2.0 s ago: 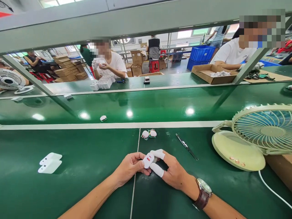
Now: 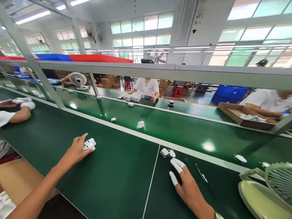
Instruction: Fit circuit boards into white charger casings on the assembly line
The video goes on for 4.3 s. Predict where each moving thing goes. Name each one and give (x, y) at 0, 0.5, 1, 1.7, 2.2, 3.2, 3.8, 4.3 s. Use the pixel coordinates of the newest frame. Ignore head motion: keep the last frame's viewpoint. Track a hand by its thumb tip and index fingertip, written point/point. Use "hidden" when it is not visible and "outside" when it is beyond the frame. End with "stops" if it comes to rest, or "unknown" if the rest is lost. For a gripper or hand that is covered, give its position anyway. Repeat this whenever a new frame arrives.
white charger casing: (89, 147) (109, 151) (155, 163) (159, 166) (157, 168) (157, 171) (160, 175) (161, 178)
circuit board with white cap: (172, 154) (174, 162) (168, 171) (168, 175) (166, 177) (171, 181) (169, 181) (168, 182)
left hand: (92, 144)/(88, 134) (109, 149)/(112, 139) (151, 165)/(157, 159) (157, 168)/(160, 165) (158, 173)/(162, 167) (158, 176)/(162, 161) (159, 179)/(166, 164) (161, 181)/(169, 167)
right hand: (173, 172)/(171, 157) (175, 163)/(172, 151) (171, 176)/(168, 164) (169, 178)/(166, 166) (167, 184)/(166, 169) (173, 184)/(171, 173) (172, 183)/(173, 168) (168, 184)/(171, 166)

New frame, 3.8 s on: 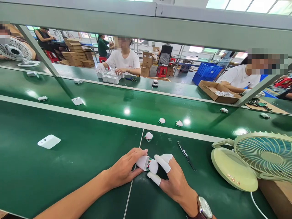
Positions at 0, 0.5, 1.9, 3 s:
white charger casing: (143, 162) (144, 165) (149, 166) (144, 159)
left hand: (142, 166)/(148, 151) (144, 168)/(151, 155) (144, 170)/(150, 167) (144, 157)/(143, 159)
right hand: (155, 169)/(155, 156) (151, 170)/(153, 154) (155, 170)/(148, 165) (158, 165)/(155, 152)

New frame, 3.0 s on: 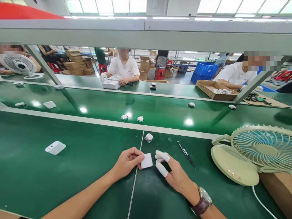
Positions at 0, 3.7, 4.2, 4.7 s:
white charger casing: (146, 161) outside stops

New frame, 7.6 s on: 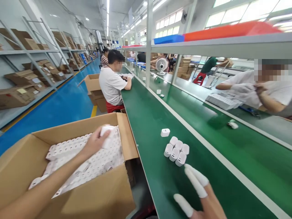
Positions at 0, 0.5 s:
bunch of white charger casings: (107, 136) (190, 194)

